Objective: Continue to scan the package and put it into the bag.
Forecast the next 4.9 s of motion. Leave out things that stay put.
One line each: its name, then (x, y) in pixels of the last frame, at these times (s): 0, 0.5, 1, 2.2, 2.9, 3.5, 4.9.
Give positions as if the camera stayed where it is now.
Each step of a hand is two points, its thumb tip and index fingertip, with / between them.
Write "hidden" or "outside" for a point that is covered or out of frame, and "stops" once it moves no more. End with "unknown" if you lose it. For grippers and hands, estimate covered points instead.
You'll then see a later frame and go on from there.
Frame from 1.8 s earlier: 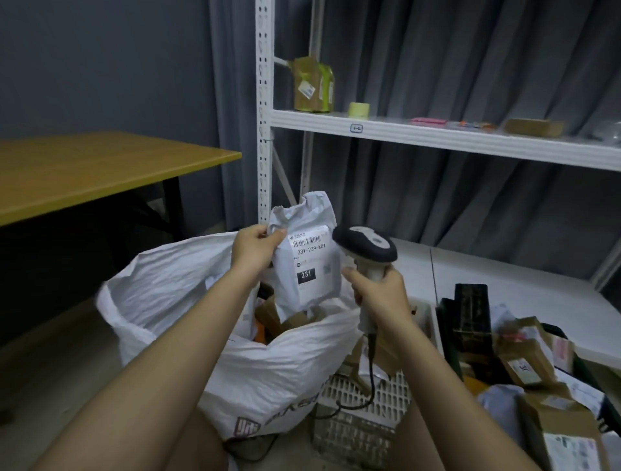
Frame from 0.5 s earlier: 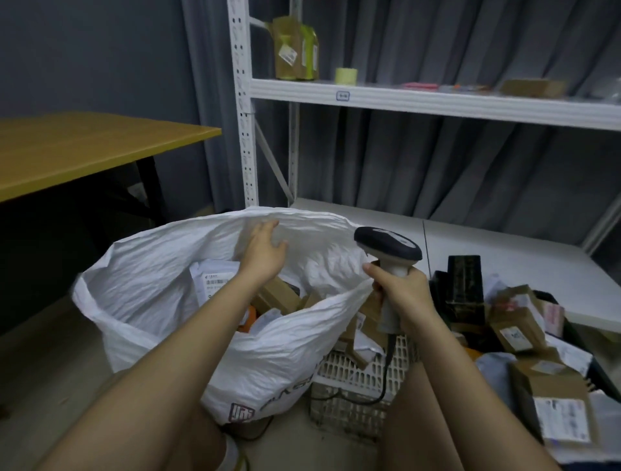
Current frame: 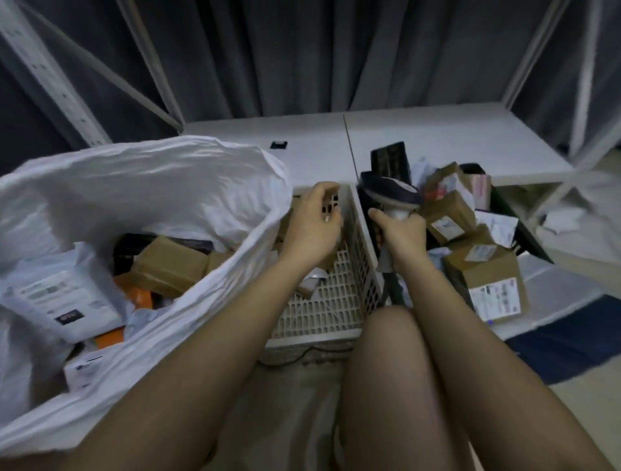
handheld barcode scanner: (390, 202) (359, 193) (344, 201) (394, 132) (230, 166) (224, 174) (272, 223)
wide flat cardboard box with large label: hidden (291, 211) (291, 217) (264, 143) (133, 166) (125, 201) (153, 287)
left hand: (336, 205)/(337, 185) (319, 214)/(310, 203) (291, 224)/(288, 198) (262, 214)/(204, 142) (52, 249)/(56, 235) (54, 245)/(58, 221) (118, 226)/(106, 191)
right hand: (371, 211)/(379, 219) (346, 201)/(351, 204) (331, 208)/(337, 211) (330, 124)/(354, 132) (136, 180)/(207, 169) (175, 184)/(213, 170) (237, 241)/(252, 250)

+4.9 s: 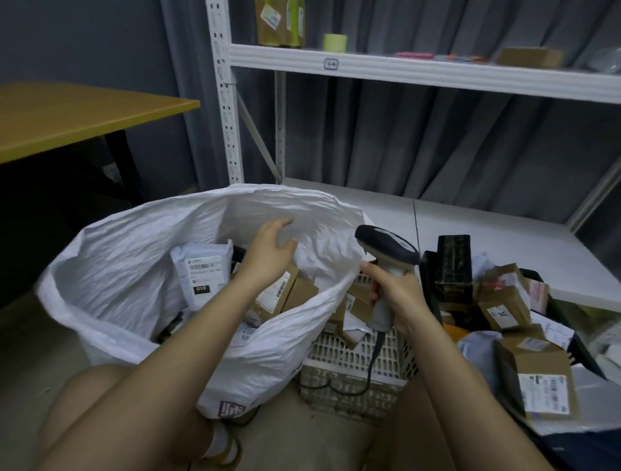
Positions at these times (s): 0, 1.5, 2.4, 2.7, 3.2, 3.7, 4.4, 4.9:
handheld barcode scanner: (388, 259) (397, 291) (489, 257) (446, 235) (368, 214) (331, 238) (338, 258) (348, 256)
small cardboard box with two white labels: hidden (333, 307) (419, 265) (376, 224) (301, 220) (269, 218) (272, 218) (249, 268)
left hand: (296, 235)/(291, 214) (361, 315)/(348, 296) (436, 304)/(444, 237) (352, 268)/(421, 231) (266, 207)/(267, 220) (249, 223)/(219, 198) (250, 220)/(228, 191) (243, 265)/(223, 241)
right hand: (360, 265)/(369, 273) (384, 298)/(390, 301) (464, 237)/(470, 255) (424, 199)/(408, 227) (334, 207)/(344, 213) (310, 255)/(318, 246) (315, 276)/(325, 277) (327, 266)/(336, 283)

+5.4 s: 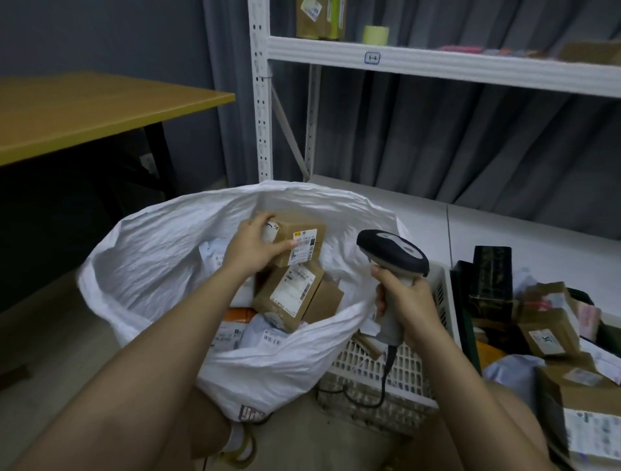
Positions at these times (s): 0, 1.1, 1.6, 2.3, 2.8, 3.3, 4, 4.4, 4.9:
handheld barcode scanner: (394, 266) (503, 292) (463, 280) (449, 281) (531, 269) (478, 236) (370, 233) (371, 232) (362, 239)
small cardboard box with two white labels: (293, 243) (285, 229) stops
small cardboard box marked 1-3: (437, 288) (437, 288) (422, 294) (411, 287) (461, 269) (389, 223) (304, 230) (313, 247) (294, 249)
left hand: (301, 239)/(277, 213) (450, 286)/(446, 280) (423, 292)/(416, 281) (418, 288)/(414, 281) (466, 265)/(451, 251) (398, 247)/(393, 201) (300, 243)/(285, 222) (301, 270)/(303, 225) (284, 270)/(276, 233)
right hand: (371, 269)/(374, 283) (484, 292)/(489, 300) (448, 283)/(452, 287) (435, 282)/(439, 285) (513, 263)/(533, 264) (456, 209)/(453, 227) (330, 240)/(357, 226) (336, 238)/(357, 225) (337, 245)/(348, 239)

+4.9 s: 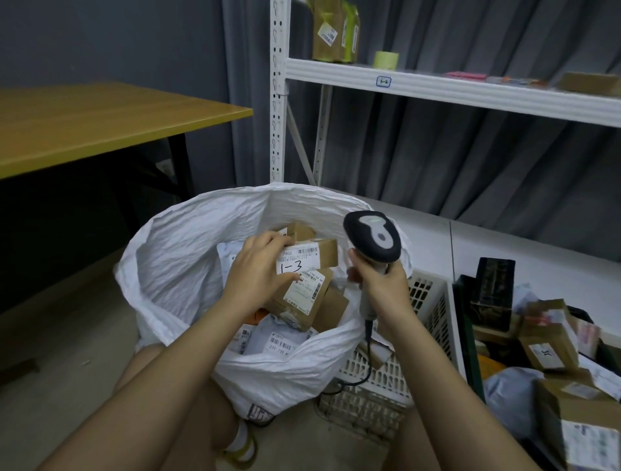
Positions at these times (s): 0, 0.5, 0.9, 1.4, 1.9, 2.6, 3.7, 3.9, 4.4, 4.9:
handheld barcode scanner: (373, 248) (367, 286) (370, 286) (421, 270) (446, 273) (480, 300) (456, 304) (498, 298) (494, 263) (369, 264)
small cardboard box marked 1-3: (306, 256) (299, 247) (301, 248) (320, 267) (339, 269) stops
translucent white plastic pouch: (387, 342) (387, 342) (387, 342) (387, 342) (387, 342) (387, 342) (413, 317) (444, 290) (417, 249) (302, 243)
left hand: (298, 274)/(293, 239) (293, 265)/(286, 233) (294, 267)/(287, 235) (322, 278)/(315, 248) (343, 256)/(353, 241) (433, 314)/(429, 306) (405, 304)/(404, 310) (433, 276)/(434, 274) (394, 251)/(382, 233) (283, 218)/(293, 224)
right hand: (350, 252)/(359, 248) (340, 300)/(358, 321) (342, 301)/(357, 320) (395, 274)/(399, 284) (421, 275)/(427, 284) (464, 306)/(467, 311) (440, 303)/(440, 309) (472, 295)/(476, 301) (453, 264)/(468, 267) (353, 287)/(358, 267)

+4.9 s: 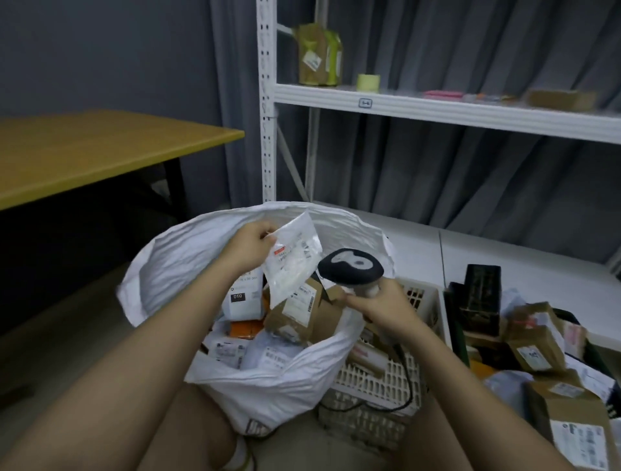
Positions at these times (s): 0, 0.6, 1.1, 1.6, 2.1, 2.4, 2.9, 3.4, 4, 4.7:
handheld barcode scanner: (354, 275) (344, 266) (355, 265) (377, 279) (461, 300) (466, 312) (427, 309) (424, 312) (511, 289) (412, 209)
translucent white plastic pouch: (291, 257) (293, 241) (291, 250) (255, 321) (255, 321) hidden hidden hidden hidden hidden
long narrow cardboard box: (398, 329) (398, 329) (398, 329) (398, 329) (398, 329) (398, 329) (381, 324) (376, 323) (462, 278) (288, 253)
left hand: (273, 235)/(282, 240) (271, 209)/(281, 215) (266, 219)/(279, 223) (263, 255)/(265, 237) (419, 282)/(426, 277) (430, 309)/(429, 304) (393, 328)/(392, 325) (393, 335)/(391, 315) (469, 280)/(440, 258) (335, 247)/(310, 194)
right hand: (340, 297)/(344, 279) (335, 287)/(341, 281) (341, 288)/(346, 287) (361, 293)/(369, 301) (444, 302)/(449, 307) (452, 318)/(459, 323) (416, 315)/(422, 320) (412, 315)/(415, 318) (492, 285)/(496, 289) (384, 204)/(390, 205)

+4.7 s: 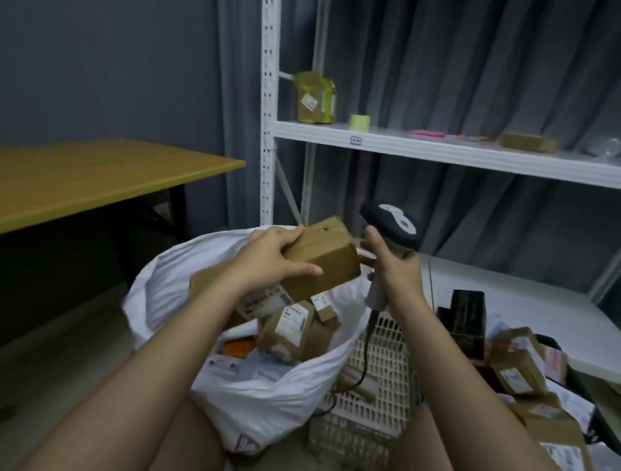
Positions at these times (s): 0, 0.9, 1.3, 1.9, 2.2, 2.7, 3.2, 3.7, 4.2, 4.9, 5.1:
handheld barcode scanner: (390, 235) (342, 273) (348, 260) (319, 295) (325, 294) (347, 293) (446, 309) (426, 354) (403, 360) (470, 322) (443, 315)
long narrow cardboard box: (281, 271) (271, 290) (272, 285) (277, 274) (275, 275) (260, 291) (254, 302) stops
small cardboard box with red-printed tape: (359, 384) (359, 384) (359, 384) (359, 384) (359, 384) (359, 384) (359, 384) (359, 384) (361, 389) (415, 322) (403, 294)
left hand: (323, 266)/(303, 220) (239, 325)/(228, 275) (231, 311)/(230, 269) (252, 298)/(241, 258) (251, 298)/(239, 259) (247, 304)/(243, 270) (389, 303)/(395, 295) (384, 372)/(376, 362) (366, 401)/(366, 370) (424, 325)/(396, 301) (415, 295)/(381, 270)
right hand: (365, 230)/(372, 232) (317, 262)/(336, 278) (325, 257)/(344, 259) (301, 313)/(314, 320) (308, 311)/(322, 322) (328, 301)/(336, 313) (426, 313)/(432, 325) (414, 363)/(425, 371) (394, 367)/(401, 371) (446, 319)/(449, 324) (425, 302)/(423, 310)

